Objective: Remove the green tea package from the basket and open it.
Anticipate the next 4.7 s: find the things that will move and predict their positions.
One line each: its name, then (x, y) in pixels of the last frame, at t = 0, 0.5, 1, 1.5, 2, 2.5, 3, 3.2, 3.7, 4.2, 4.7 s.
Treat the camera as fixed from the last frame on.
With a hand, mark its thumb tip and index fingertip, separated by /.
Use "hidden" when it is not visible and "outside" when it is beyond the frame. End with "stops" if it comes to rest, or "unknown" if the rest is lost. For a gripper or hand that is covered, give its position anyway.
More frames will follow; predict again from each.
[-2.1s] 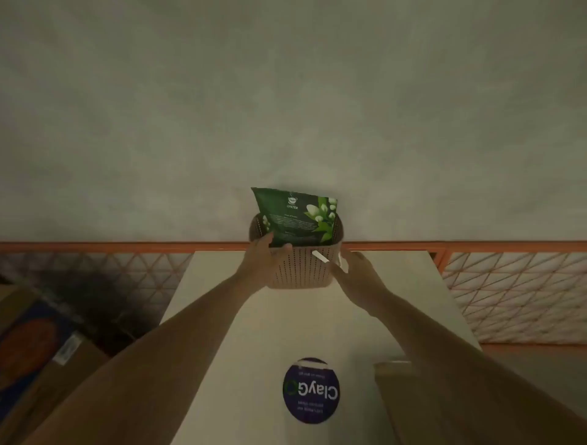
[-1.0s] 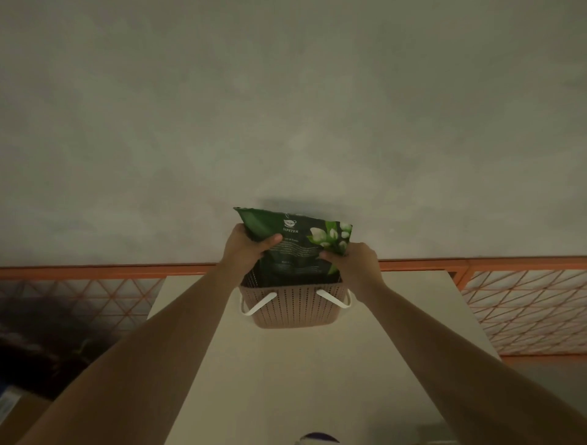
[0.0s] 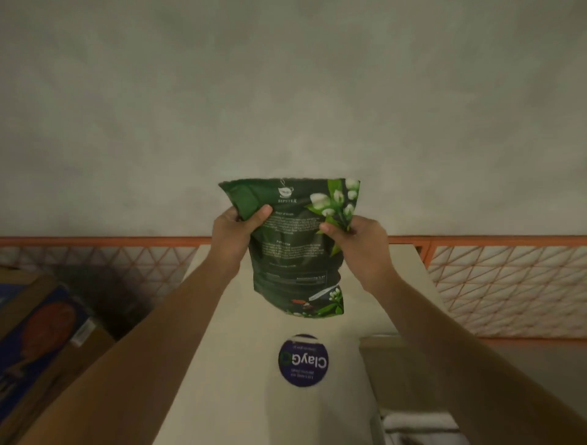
green tea pouch: (295, 246) (284, 351) (270, 379) (257, 409) (279, 422) (284, 428) (287, 421) (289, 417) (289, 419) (290, 422) (292, 415)
left hand: (268, 209)/(264, 204) (260, 312)/(257, 308) (256, 316)/(232, 309) (270, 346)/(273, 355) (287, 380)/(296, 389) (292, 385)/(294, 406) (286, 386)/(290, 404) (288, 388)/(296, 402) (285, 360)/(288, 386) (282, 370)/(298, 383) (283, 356)/(289, 369)
right hand: (324, 222)/(328, 232) (319, 339)/(321, 350) (299, 349)/(299, 344) (276, 398)/(280, 391) (294, 405)/(295, 390) (306, 398)/(301, 410) (301, 401)/(292, 399) (307, 401)/(295, 396) (299, 406)/(286, 415) (295, 397)/(283, 407) (303, 393)/(289, 391)

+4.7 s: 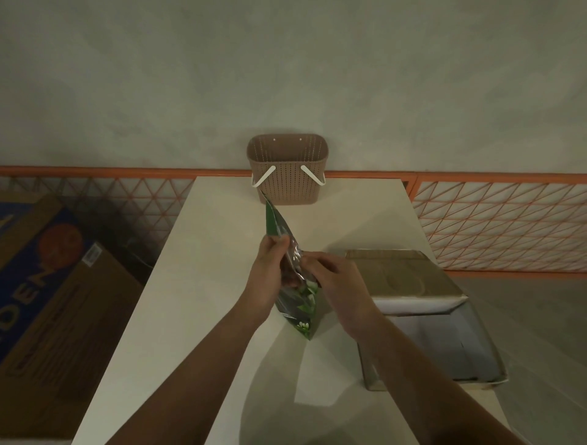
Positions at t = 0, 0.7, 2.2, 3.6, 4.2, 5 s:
green tea pouch: (293, 271) (302, 277) (304, 285) (301, 262) (299, 260) (294, 255)
left hand: (285, 237)/(290, 246) (292, 241)/(302, 247) (294, 207)/(299, 226) (272, 237)/(257, 198) (267, 199)/(263, 203) (266, 224)/(267, 216)
right hand: (302, 261)/(290, 258) (305, 250)/(297, 251) (301, 228)/(300, 226) (329, 244)/(336, 208) (343, 223)/(343, 225) (334, 216)/(331, 212)

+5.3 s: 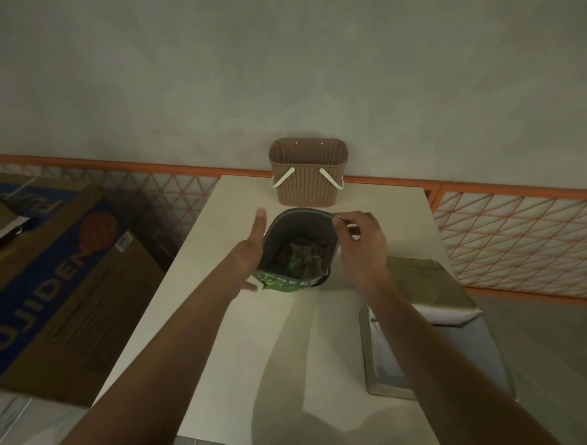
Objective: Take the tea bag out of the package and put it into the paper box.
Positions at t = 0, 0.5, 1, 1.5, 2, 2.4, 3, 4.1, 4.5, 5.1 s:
green tea pouch: (296, 251) (307, 274) (305, 267) (311, 288) (315, 310) (316, 300) (333, 294) (327, 295) (334, 295) (332, 288)
pyramid tea bag: hidden hidden hidden (328, 300) (331, 323) (334, 322) (378, 342) hidden hidden hidden
pyramid tea bag: hidden hidden hidden hidden hidden hidden (343, 306) (340, 306) (353, 317) (398, 333)
left hand: (264, 212)/(270, 245) (284, 237)/(330, 258) (289, 243)/(316, 243) (302, 261)/(327, 261) (296, 286)/(331, 295) (302, 296)/(332, 292) (315, 292)/(342, 286) (313, 295)/(340, 294) (318, 292)/(345, 294) (314, 290)/(338, 286)
right hand: (338, 219)/(336, 217) (322, 225)/(313, 218) (313, 243)/(307, 236) (314, 281)/(310, 272) (324, 301)/(333, 305) (327, 329)/(332, 317) (374, 343)/(368, 332) (333, 311)/(346, 295) (356, 318)/(361, 316) (404, 331)/(405, 332)

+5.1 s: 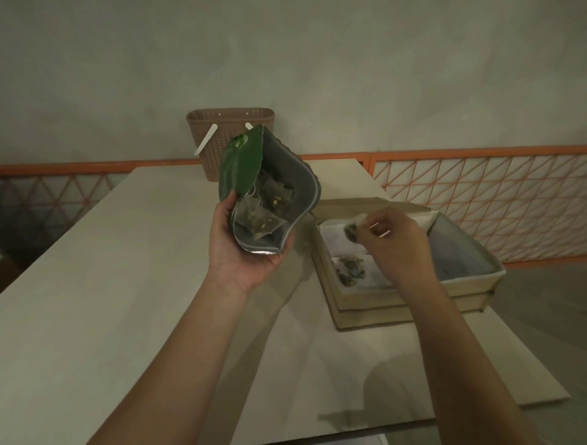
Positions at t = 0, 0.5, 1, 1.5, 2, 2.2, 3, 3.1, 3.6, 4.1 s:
green tea pouch: (266, 191) (266, 192) (257, 192) (259, 193) (266, 190) (272, 189) (273, 189) (273, 190) (275, 187) (277, 186)
pyramid tea bag: (260, 220) (260, 221) (253, 221) (264, 234) (336, 186) (357, 170) (329, 261) (327, 263) (339, 252) (354, 240)
left hand: (241, 192)/(274, 190) (240, 193)/(274, 189) (233, 191)/(271, 192) (235, 196)/(277, 195) (242, 189)/(280, 189) (246, 188)/(281, 187) (251, 188)/(287, 186) stops
right hand: (362, 225)/(364, 225) (317, 257)/(326, 259) (307, 225)/(316, 217) (258, 234)/(265, 232) (343, 188)/(353, 191) (368, 173)/(377, 178) (337, 228)/(332, 228) (323, 207)/(327, 217) (316, 194)/(326, 219) (337, 155)/(341, 182)

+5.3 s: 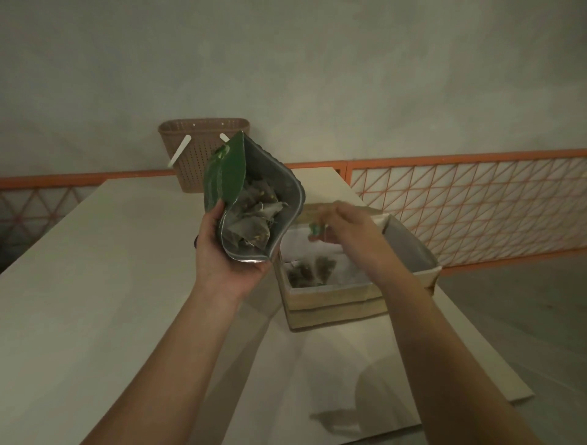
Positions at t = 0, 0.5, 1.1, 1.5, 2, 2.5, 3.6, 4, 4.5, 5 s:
pyramid tea bag: (324, 268) (302, 277) hidden hidden hidden hidden hidden hidden hidden hidden
pyramid tea bag: (249, 230) (246, 231) (257, 227) (341, 201) (361, 233) hidden hidden hidden hidden hidden
pyramid tea bag: hidden hidden hidden hidden hidden hidden (342, 217) (334, 249) hidden hidden
right hand: (321, 210)/(316, 225) (301, 252)/(299, 258) (254, 237)/(261, 230) (342, 205)/(350, 206) (342, 231)/(331, 237) (295, 234)/(301, 219) (347, 206)/(351, 220) (344, 234)/(339, 240) (307, 248)/(310, 259) (239, 212)/(261, 191)

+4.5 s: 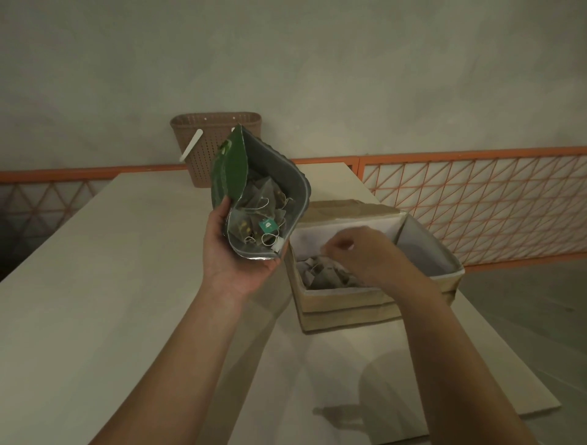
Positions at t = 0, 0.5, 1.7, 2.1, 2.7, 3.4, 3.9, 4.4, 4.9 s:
pyramid tea bag: (262, 197) (267, 200) (317, 267) hidden hidden hidden hidden hidden hidden
pyramid tea bag: hidden hidden (268, 220) (268, 220) (269, 233) (376, 193) (349, 248) hidden hidden
pyramid tea bag: hidden hidden (244, 225) (244, 226) (246, 230) (294, 231) (315, 270) hidden hidden
right hand: (321, 246)/(324, 257) (253, 208)/(275, 187) (317, 247)/(314, 250) (312, 209)/(310, 202) (269, 238)/(271, 228) (373, 196)/(386, 191) (331, 233)/(334, 235) (318, 214)/(316, 216) (243, 239)/(258, 233)

